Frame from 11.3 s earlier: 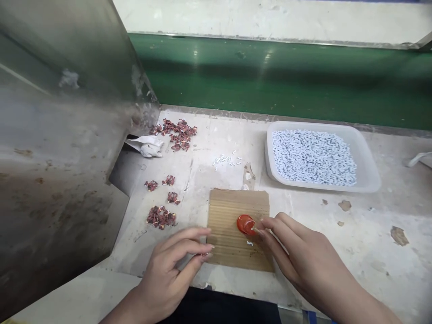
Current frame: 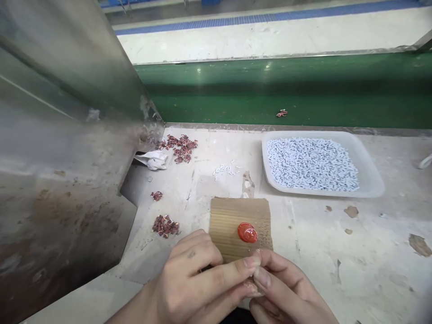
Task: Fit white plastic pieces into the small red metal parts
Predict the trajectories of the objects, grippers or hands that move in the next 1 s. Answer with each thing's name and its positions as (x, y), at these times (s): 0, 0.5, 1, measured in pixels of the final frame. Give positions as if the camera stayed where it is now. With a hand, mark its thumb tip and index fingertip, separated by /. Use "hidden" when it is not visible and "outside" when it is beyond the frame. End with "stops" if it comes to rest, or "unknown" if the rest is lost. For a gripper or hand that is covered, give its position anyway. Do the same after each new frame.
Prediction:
small bunch of red metal parts: hidden (205, 290) (199, 265)
left hand: (247, 277)/(259, 265) (253, 303)/(248, 292) (219, 270)/(224, 260)

